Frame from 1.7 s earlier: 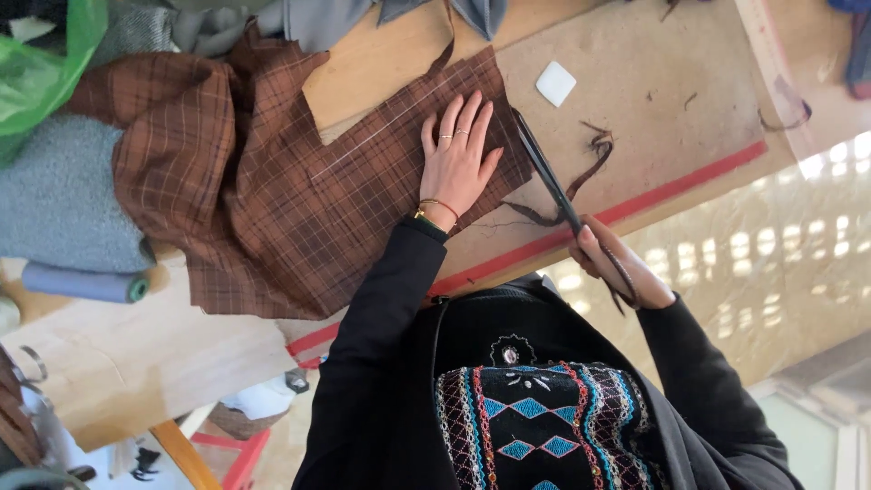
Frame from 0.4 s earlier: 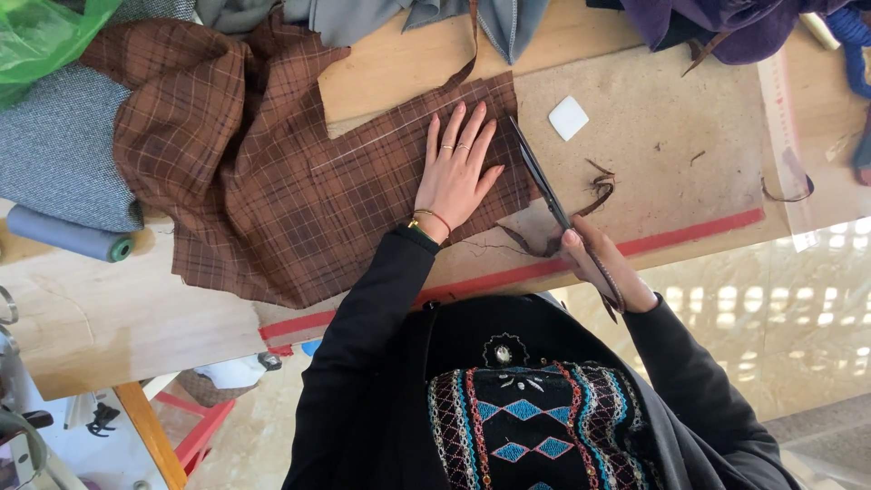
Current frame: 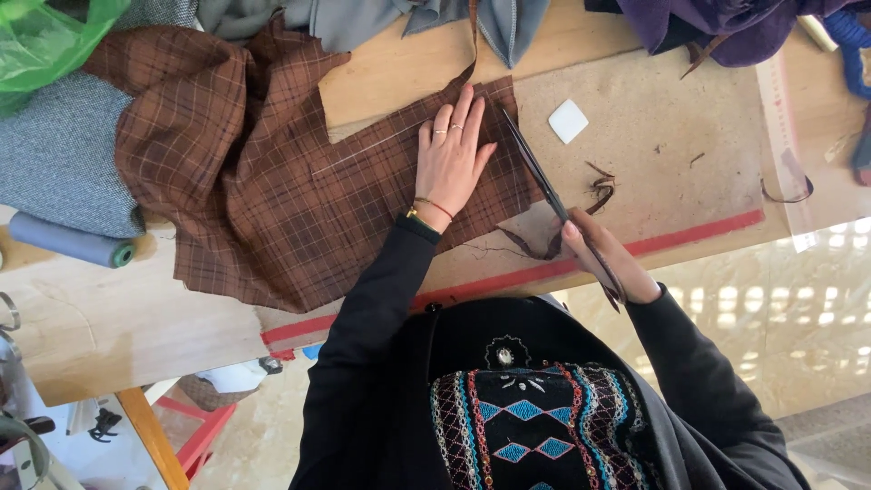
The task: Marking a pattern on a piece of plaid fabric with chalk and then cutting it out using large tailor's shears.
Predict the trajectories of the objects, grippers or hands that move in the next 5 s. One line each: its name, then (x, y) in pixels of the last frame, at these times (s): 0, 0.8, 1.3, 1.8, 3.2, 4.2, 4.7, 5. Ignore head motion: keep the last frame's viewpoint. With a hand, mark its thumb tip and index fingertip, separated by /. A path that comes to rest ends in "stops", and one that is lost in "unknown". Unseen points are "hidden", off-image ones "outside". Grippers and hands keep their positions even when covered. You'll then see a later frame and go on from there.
large tailor's shears: (563, 218) (552, 196) (550, 185) (590, 221) (584, 201) (550, 220) (538, 229) (515, 252)
triangular brown fabric scrap: hidden (504, 91) (510, 89) (537, 85) stops
left hand: (494, 143)/(481, 100) (492, 140)/(478, 97) (493, 144)/(479, 100) (472, 261)/(474, 242) (525, 246)/(522, 248) (530, 249)/(526, 252) stops
right hand: (565, 230)/(549, 235) (546, 207)/(549, 218) (552, 201)/(549, 215) (625, 237)/(590, 245) (600, 207)/(586, 211) (557, 227)/(573, 226) (543, 237)/(569, 230) (515, 262)/(546, 246)

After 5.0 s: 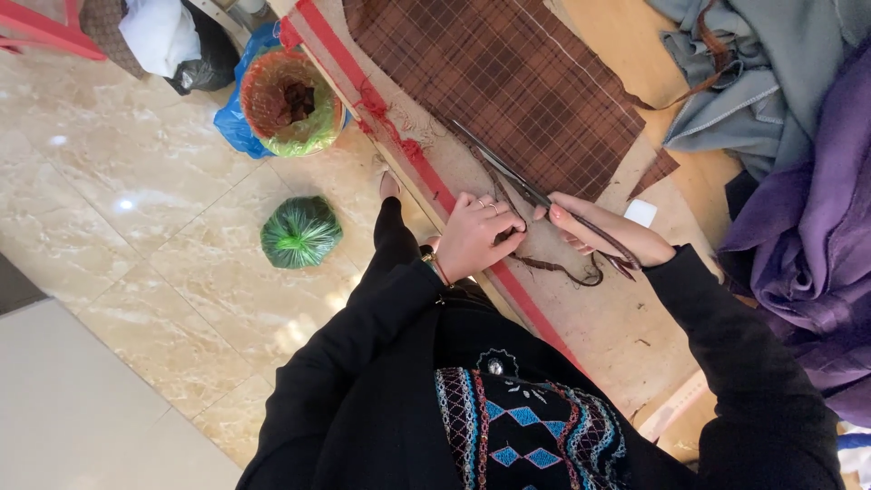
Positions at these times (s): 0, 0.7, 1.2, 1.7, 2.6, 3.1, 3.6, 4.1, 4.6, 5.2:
large tailor's shears: (544, 203) (523, 185) (512, 178) (514, 188) (430, 240) (373, 215) (356, 211) (360, 170) (368, 154) (383, 128)
long thin brown fabric strip: (528, 261) (527, 262) (527, 262) (524, 262) (505, 244) stops
left hand: (523, 235)/(518, 232) (522, 237)/(518, 233) (521, 237)/(517, 233) (518, 236)/(515, 233) (399, 114)/(403, 94) (386, 100)/(400, 91) (398, 77)/(404, 78) (395, 73)/(395, 78) stops
right hand: (540, 205)/(559, 231) (519, 185)/(540, 214) (510, 175)/(528, 206) (515, 184)/(534, 217) (444, 270)/(429, 246) (371, 241)/(366, 218) (346, 218)/(359, 216) (359, 185)/(343, 178) (366, 167)/(348, 163) (385, 135)/(360, 153)

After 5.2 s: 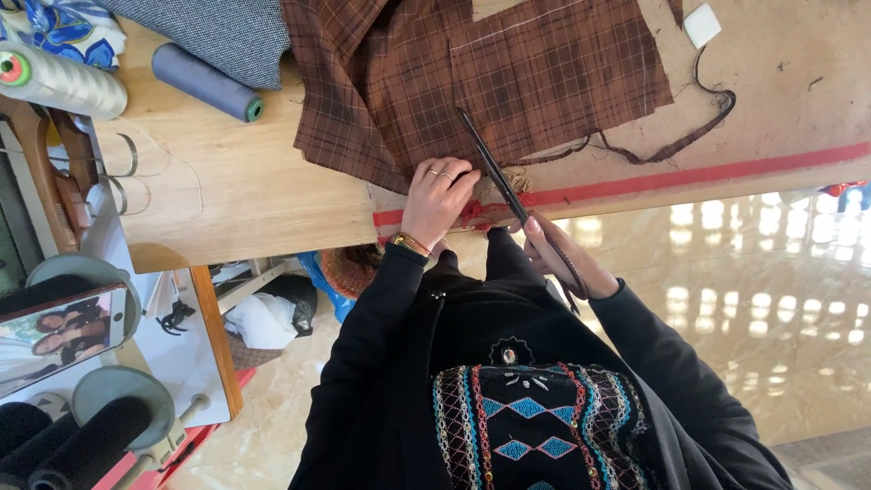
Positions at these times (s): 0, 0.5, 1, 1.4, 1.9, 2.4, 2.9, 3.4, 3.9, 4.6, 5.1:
large tailor's shears: (519, 211) (515, 208) (504, 209) (471, 191) (469, 174) (467, 159) (465, 152) (541, 170) (758, 63) outside outside
brown plaid fabric: (444, 79) (444, 79) (445, 75) (445, 76) (443, 71) (444, 67) (440, 66) (434, 61) (469, 62) stops
left hand: (472, 177)/(479, 176) (470, 174)/(477, 174) (431, 155)/(432, 154) (430, 157)/(430, 158) (431, 158)/(431, 159) (432, 158)/(431, 160) (432, 159)/(432, 158) (432, 156)/(430, 156) (529, 130)/(498, 102) (630, 55)/(588, 13) (632, 53)/(588, 12)
right hand: (530, 213)/(524, 239) (522, 213)/(518, 238) (522, 202)/(498, 242) (484, 190)/(456, 215) (475, 175)/(456, 201) (469, 161)/(455, 189) (466, 152)/(453, 184) (572, 161)/(538, 203) (780, 51)/(717, 69) outside outside

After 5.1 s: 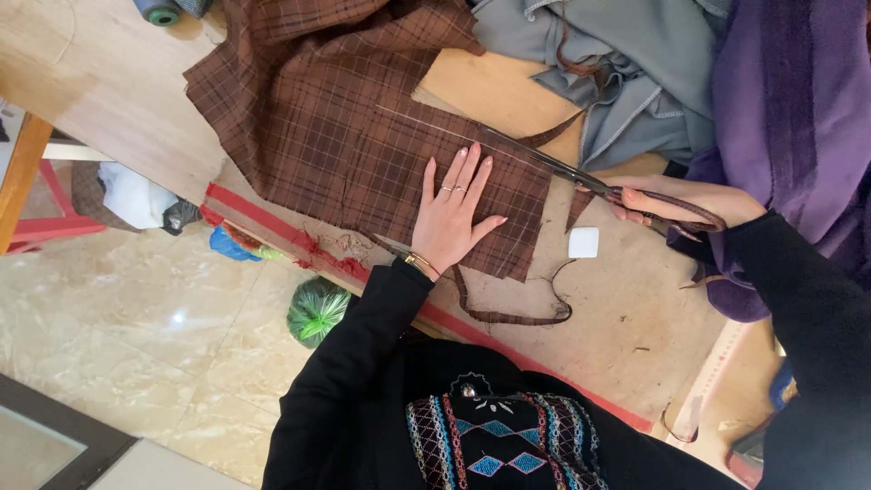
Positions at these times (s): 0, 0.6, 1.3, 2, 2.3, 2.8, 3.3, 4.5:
large tailor's shears: (602, 191) (592, 185) (591, 182) (557, 168) (558, 166) (541, 163) (560, 175) (523, 157)
left hand: (508, 217)/(491, 158) (509, 217)/(486, 155) (508, 217)/(484, 156) (472, 192)/(444, 133) (469, 188)/(437, 130) (451, 176)/(412, 120) (449, 174)/(427, 125) (450, 175)/(415, 121)
right hand: (623, 195)/(588, 212) (610, 191)/(568, 199) (600, 194)/(571, 190) (564, 177)/(542, 175) (566, 178)/(547, 177) (556, 177)/(553, 189) (569, 188)/(549, 190) (531, 168)/(539, 180)

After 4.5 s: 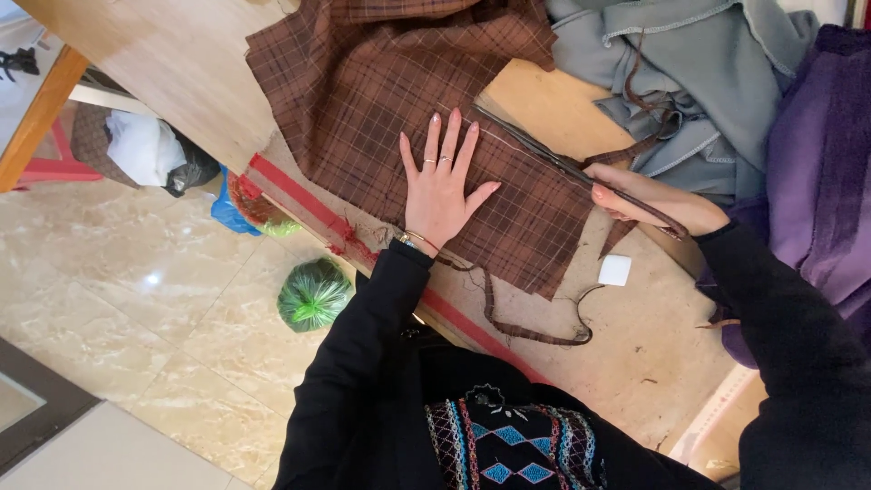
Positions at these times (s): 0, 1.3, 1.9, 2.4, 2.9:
large tailor's shears: (580, 176) (557, 160) (569, 158) (642, 301) (644, 335)
left hand: (502, 182)/(479, 122) (502, 181)/(469, 119) (502, 182)/(469, 120) (451, 160)/(425, 116) (500, 205)/(492, 190)
right hand: (588, 188)/(589, 201) (558, 167)/(555, 174) (564, 171)/(574, 170) (609, 328)/(645, 324) (615, 363)/(655, 354)

